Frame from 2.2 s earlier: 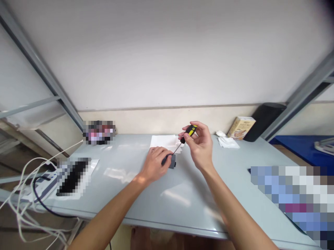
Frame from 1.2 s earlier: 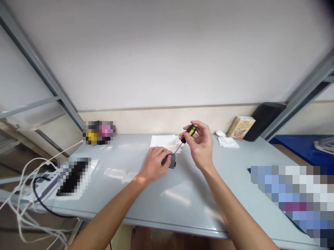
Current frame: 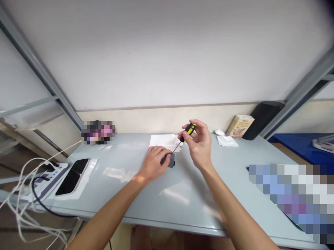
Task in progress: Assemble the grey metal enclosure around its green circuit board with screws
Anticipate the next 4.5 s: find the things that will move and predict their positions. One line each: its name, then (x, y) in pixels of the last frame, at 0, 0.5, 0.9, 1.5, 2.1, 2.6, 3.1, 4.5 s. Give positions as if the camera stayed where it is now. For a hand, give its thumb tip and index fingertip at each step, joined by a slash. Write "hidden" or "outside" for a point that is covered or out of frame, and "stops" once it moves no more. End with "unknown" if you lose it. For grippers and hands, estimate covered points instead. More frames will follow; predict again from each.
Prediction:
right hand: (183, 132)/(190, 123) (183, 132)/(190, 124) (183, 132)/(190, 123) (182, 133)/(188, 124) (183, 132)/(189, 124) (183, 132)/(189, 123) (183, 133)/(189, 124) (181, 130)/(182, 122)

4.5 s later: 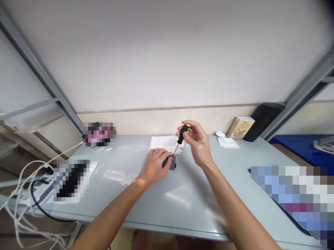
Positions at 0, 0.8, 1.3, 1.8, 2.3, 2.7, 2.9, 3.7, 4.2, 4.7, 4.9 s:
right hand: (183, 132)/(183, 124) (183, 134)/(188, 124) stops

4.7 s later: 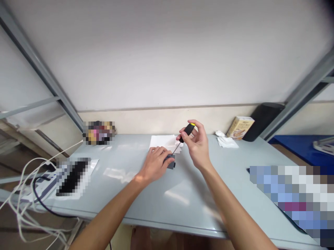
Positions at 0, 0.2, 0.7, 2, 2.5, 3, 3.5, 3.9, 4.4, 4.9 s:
right hand: (181, 132)/(188, 123) (181, 132)/(188, 123) (182, 132)/(188, 124) (180, 134)/(187, 124) (183, 133)/(190, 125) (184, 132)/(190, 124) (180, 133)/(187, 126) (188, 131)/(187, 124) (191, 129)/(188, 125) (185, 132)/(187, 125)

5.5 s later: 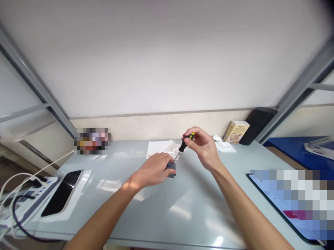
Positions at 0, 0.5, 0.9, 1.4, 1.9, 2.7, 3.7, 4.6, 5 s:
right hand: (184, 139)/(186, 137) (184, 142)/(184, 133) (184, 143)/(186, 134) (187, 142)/(189, 131) (192, 139)/(188, 133) (191, 141)/(188, 133) (186, 141)/(191, 132) stops

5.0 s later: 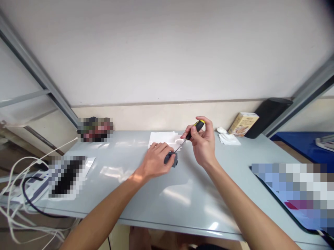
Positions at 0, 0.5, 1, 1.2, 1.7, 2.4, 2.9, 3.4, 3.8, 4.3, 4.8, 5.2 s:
left hand: (173, 155)/(173, 155) (170, 153)/(173, 154) (177, 160)/(173, 155) (178, 160)/(173, 155) (178, 160)/(173, 154) (178, 160)/(173, 154) (178, 160)/(173, 154) (178, 160)/(173, 154) (178, 159)/(173, 155) (178, 158)/(173, 154) (176, 156)/(174, 153) (178, 158)/(174, 154)
right hand: (191, 128)/(197, 120) (192, 127)/(198, 120) (191, 127)/(196, 120) (187, 130)/(192, 123) (192, 128)/(191, 124) (188, 129)/(193, 122) (188, 128)/(192, 123) (189, 129)/(193, 122) (185, 130)/(193, 119) (190, 128)/(192, 117) (188, 130)/(195, 119) (186, 131)/(192, 119)

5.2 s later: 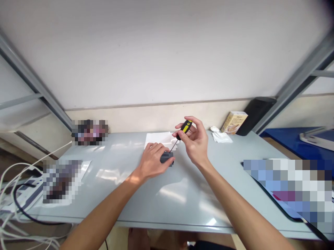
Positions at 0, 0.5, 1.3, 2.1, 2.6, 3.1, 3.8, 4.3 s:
right hand: (178, 131)/(184, 120) (179, 131)/(185, 120) (184, 125)/(181, 118) (182, 124)/(184, 120) (181, 125)/(184, 120) (179, 126)/(182, 119) (185, 124)/(186, 115) (187, 123)/(188, 119)

